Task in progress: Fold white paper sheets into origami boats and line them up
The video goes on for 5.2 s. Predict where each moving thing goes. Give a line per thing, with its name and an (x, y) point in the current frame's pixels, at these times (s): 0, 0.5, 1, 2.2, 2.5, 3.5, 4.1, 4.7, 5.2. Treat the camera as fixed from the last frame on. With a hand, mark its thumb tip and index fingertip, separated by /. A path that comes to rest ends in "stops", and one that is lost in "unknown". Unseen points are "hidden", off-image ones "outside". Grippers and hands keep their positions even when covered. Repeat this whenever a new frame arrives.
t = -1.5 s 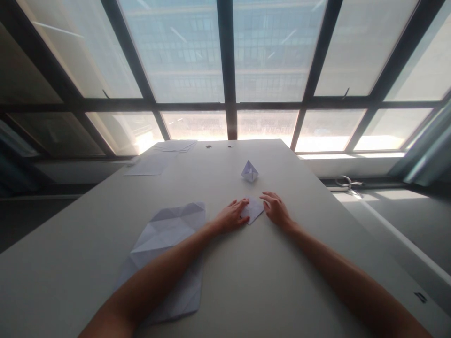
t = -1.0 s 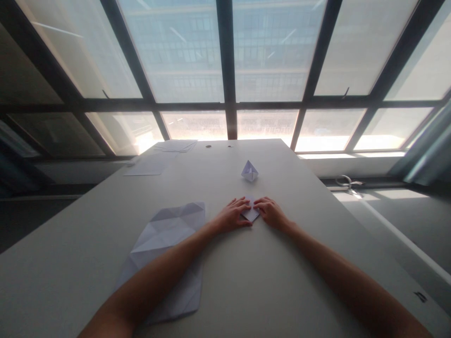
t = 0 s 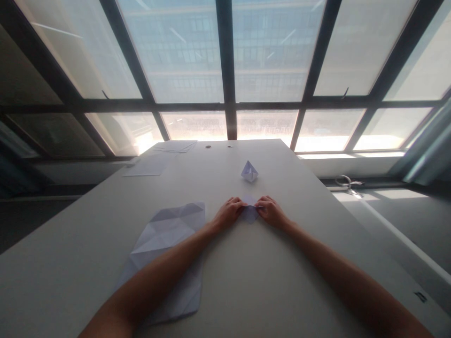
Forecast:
left hand: (245, 207)/(250, 207) (242, 204)/(244, 204) (242, 204)/(243, 198) (252, 217)/(253, 201) (252, 218)/(250, 201) (252, 219)/(249, 200) (253, 219)/(250, 200) (253, 219)/(251, 200) (251, 215)/(248, 199)
right hand: (259, 210)/(254, 208) (260, 203)/(257, 203) (260, 204)/(258, 206) (249, 214)/(248, 200) stops

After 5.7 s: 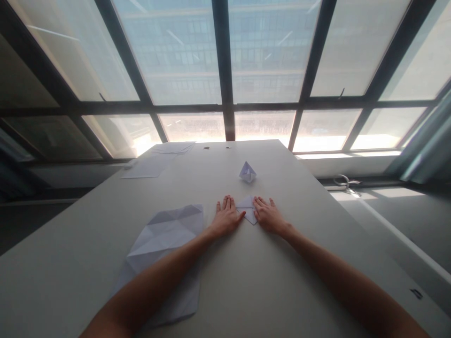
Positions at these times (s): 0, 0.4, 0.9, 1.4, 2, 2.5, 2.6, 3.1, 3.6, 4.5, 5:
left hand: (245, 211)/(233, 198) (246, 214)/(250, 204) stops
right hand: (255, 211)/(252, 200) (257, 210)/(253, 198) (262, 207)/(254, 203) (258, 207)/(254, 203) (256, 208)/(254, 203) (252, 217)/(251, 203) (253, 214)/(251, 204) (253, 207)/(251, 208) (257, 210)/(245, 206) (248, 216)/(253, 203) (255, 212)/(264, 199)

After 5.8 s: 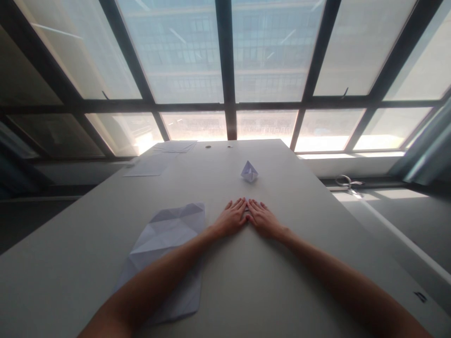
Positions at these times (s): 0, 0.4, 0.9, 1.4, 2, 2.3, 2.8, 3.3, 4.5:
left hand: (249, 217)/(249, 202) (248, 216)/(249, 201) (248, 214)/(248, 201) (247, 212)/(247, 203) (247, 208)/(244, 209) (247, 207)/(248, 209) (244, 208)/(251, 202) (241, 208)/(248, 205) (251, 215)/(251, 202)
right hand: (247, 216)/(246, 203) (249, 214)/(252, 201) (250, 214)/(252, 201) (252, 213)/(249, 206) (254, 209)/(251, 206) (258, 206)/(254, 200) (255, 206)/(249, 200) (250, 215)/(243, 205) (253, 212)/(253, 201)

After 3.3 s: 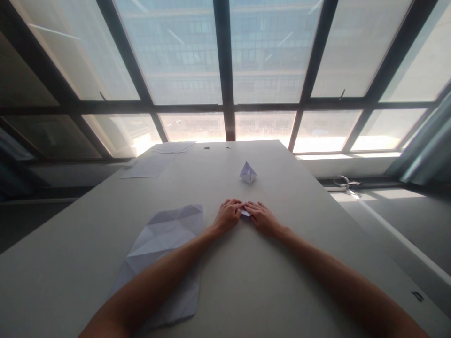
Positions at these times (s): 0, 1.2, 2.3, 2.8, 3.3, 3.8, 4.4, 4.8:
folded white origami paper boat: (245, 212) (249, 207) (245, 220) (246, 222) (246, 221) (246, 219) (245, 208) (246, 201)
left hand: (240, 209)/(247, 206) (249, 216)/(249, 203) (251, 214)/(249, 215) (250, 209)/(248, 217) (249, 209)/(246, 217) (248, 207)/(245, 215) (238, 196)/(241, 200) (230, 192)/(231, 195)
right hand: (249, 216)/(241, 206) (251, 213)/(252, 202) (249, 211)/(246, 208) (247, 211)/(245, 211) (247, 210)/(248, 212) (250, 207)/(252, 212) (258, 199)/(258, 204) (265, 194)/(264, 197)

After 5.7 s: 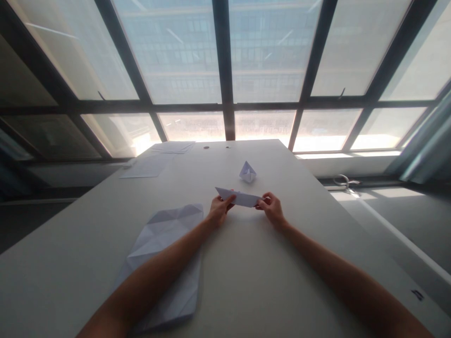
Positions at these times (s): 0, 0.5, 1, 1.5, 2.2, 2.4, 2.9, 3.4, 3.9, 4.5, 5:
folded white origami paper boat: (240, 198) (245, 211) (246, 216) (246, 208) (239, 204) (240, 205) (239, 202) (248, 211) (249, 221) (238, 202) (229, 197)
left hand: (235, 195)/(233, 192) (248, 208)/(247, 204) (234, 193)/(236, 195) (247, 206)/(249, 206) (232, 193)/(233, 193) (233, 193)/(234, 194) (237, 196)/(238, 198) (248, 207)/(247, 208) (237, 194)/(239, 197) (235, 194)/(237, 196) (224, 189)/(226, 190)
right hand: (257, 200)/(262, 199) (247, 213)/(255, 221) (246, 216)/(254, 222) (245, 210)/(250, 219) (246, 220)/(249, 224) (246, 220)/(249, 224) (245, 219)/(249, 222) (247, 210)/(251, 220) (248, 217)/(257, 223) (244, 214)/(250, 223) (247, 209)/(251, 223)

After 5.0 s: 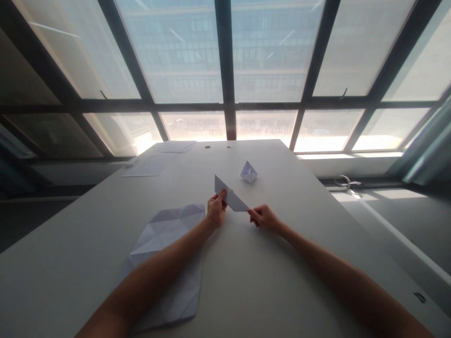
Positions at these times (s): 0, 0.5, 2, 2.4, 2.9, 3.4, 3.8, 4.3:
folded white origami paper boat: (230, 197) (248, 211) (251, 205) (250, 210) (248, 213) (248, 210) stops
left hand: (226, 189)/(227, 190) (247, 203)/(248, 199) (250, 205)/(248, 206) (246, 209)/(248, 202) (250, 211)/(251, 210) (247, 210)/(249, 210) (247, 212)/(250, 210) (248, 209)/(251, 207)
right hand: (248, 209)/(252, 223) (248, 213)/(253, 219) (247, 209)/(253, 216) (253, 204)/(254, 212) (251, 209)/(251, 213) (253, 208)/(259, 211) (255, 211)/(253, 204) (255, 207)/(252, 202)

